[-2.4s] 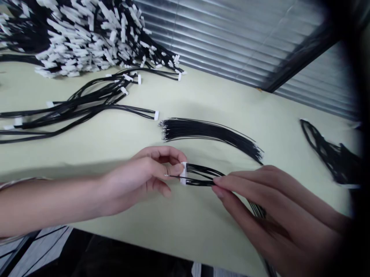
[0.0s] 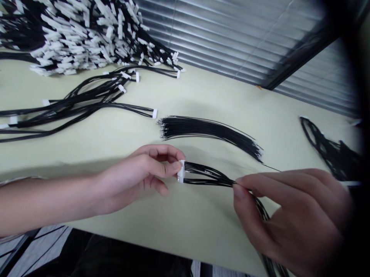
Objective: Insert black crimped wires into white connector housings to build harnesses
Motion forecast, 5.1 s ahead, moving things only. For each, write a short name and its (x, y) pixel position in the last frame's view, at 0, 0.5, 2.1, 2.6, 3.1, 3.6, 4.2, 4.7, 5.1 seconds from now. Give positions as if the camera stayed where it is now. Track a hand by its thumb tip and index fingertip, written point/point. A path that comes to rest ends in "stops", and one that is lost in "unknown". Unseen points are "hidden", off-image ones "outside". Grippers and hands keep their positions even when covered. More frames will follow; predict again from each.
black crimped wire: (234, 182) (224, 184) (209, 187) (206, 183) stops
right hand: (239, 182)/(235, 194) (227, 182)/(224, 192) (230, 203)/(212, 196) (222, 191)/(213, 194) (216, 189)/(210, 196) (217, 191)/(211, 199) (218, 195)/(210, 197) (215, 191)/(212, 192) (216, 194)/(213, 191)

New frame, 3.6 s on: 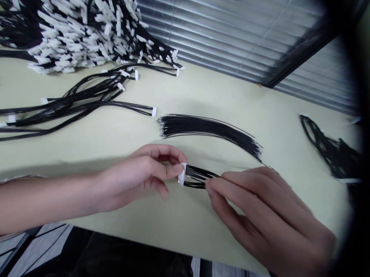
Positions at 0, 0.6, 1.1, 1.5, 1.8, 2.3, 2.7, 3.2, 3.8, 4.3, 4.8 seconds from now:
black crimped wire: (206, 182) (206, 181) (205, 181) (206, 181) (205, 180) (198, 178) hidden hidden hidden hidden hidden
small bunch of black crimped wires: hidden hidden hidden hidden hidden hidden hidden (196, 118) (239, 183) (251, 196) (240, 195)
right hand: (216, 188)/(210, 196) (217, 192)/(209, 195) (214, 188)/(211, 190) (216, 191)/(212, 188) (215, 190)/(211, 187) (210, 185)/(202, 187) (188, 136)/(181, 134) (197, 120)/(192, 122) (225, 173)/(216, 174) (227, 174)/(219, 175) (223, 181)/(213, 178)

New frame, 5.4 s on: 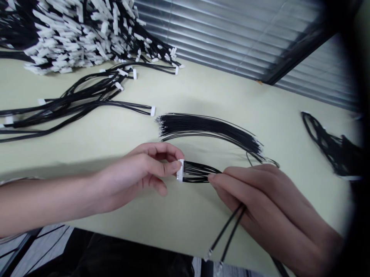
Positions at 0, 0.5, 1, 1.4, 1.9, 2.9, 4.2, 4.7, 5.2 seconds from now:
black wire harness with white connector: (200, 172) (201, 177) (196, 177) (205, 176) (200, 174) (201, 174) (194, 174) stops
small bunch of black crimped wires: (238, 210) (226, 214) (214, 218) (237, 198) (228, 207) (256, 220) (245, 228) (219, 223) (240, 226)

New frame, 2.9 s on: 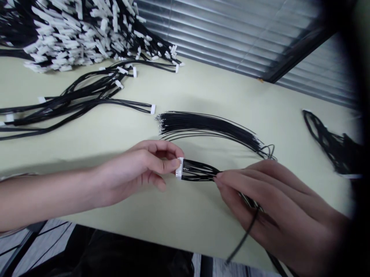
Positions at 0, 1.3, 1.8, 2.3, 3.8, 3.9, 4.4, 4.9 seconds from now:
black wire harness with white connector: (201, 171) (194, 171) (190, 170) (193, 172) (203, 172) (201, 172) (194, 170) (195, 170)
small bunch of black crimped wires: (254, 215) (243, 224) (218, 219) (238, 222) hidden (229, 201) (201, 179) (204, 179)
right hand: (229, 182)/(218, 187) (209, 186)/(200, 182) (204, 185)/(199, 177) (214, 185)/(204, 181) unknown

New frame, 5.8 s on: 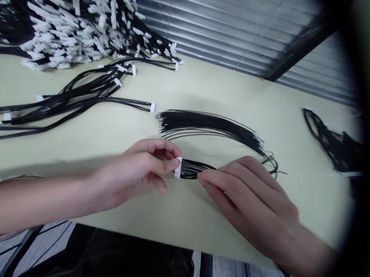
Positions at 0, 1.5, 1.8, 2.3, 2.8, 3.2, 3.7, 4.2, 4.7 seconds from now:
black wire harness with white connector: (193, 168) (188, 168) (187, 167) (187, 168) (190, 168) (191, 170) (186, 168) (186, 167) (208, 165)
small bunch of black crimped wires: (198, 176) (190, 175) (188, 175) (190, 176) (199, 178) (201, 177) hidden hidden hidden
left hand: (183, 164)/(182, 159) (185, 163)/(181, 160) (183, 163)/(181, 159) (185, 164)/(182, 160) (185, 163)/(183, 162) (185, 164)/(184, 163) (182, 165)/(180, 161) (183, 162)/(181, 159) (183, 154)/(192, 150)
right hand: (209, 185)/(202, 179) (200, 180)/(194, 177) (197, 179)/(192, 178) (198, 180)/(193, 178) (201, 177)/(200, 183) (210, 182)/(201, 186) (197, 183)/(190, 170) (198, 178)/(191, 175) (245, 167)/(212, 151)

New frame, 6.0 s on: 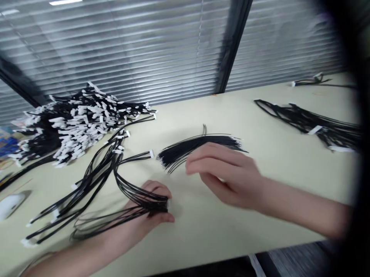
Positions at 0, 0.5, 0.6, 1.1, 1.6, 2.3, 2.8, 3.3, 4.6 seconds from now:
black wire harness with white connector: (136, 202) (138, 201) (137, 201) (136, 205) (137, 209) stops
pair of black crimped wires: hidden (200, 139) (204, 132) (191, 159) (175, 171) (185, 166) (183, 164) (180, 165) (204, 179)
left hand: (176, 216)/(171, 203) (175, 210)/(169, 197) (176, 211)/(169, 199) (170, 212)/(168, 194) (173, 210)/(175, 203) (170, 211)/(163, 195) stops
right hand: (203, 169)/(186, 177) (201, 137)/(202, 142) (206, 126)/(204, 128) (190, 147)/(189, 150) (170, 192)/(167, 185) (173, 186)/(177, 191) (173, 192)/(174, 194) (175, 190)/(174, 193) (168, 196)/(167, 202)

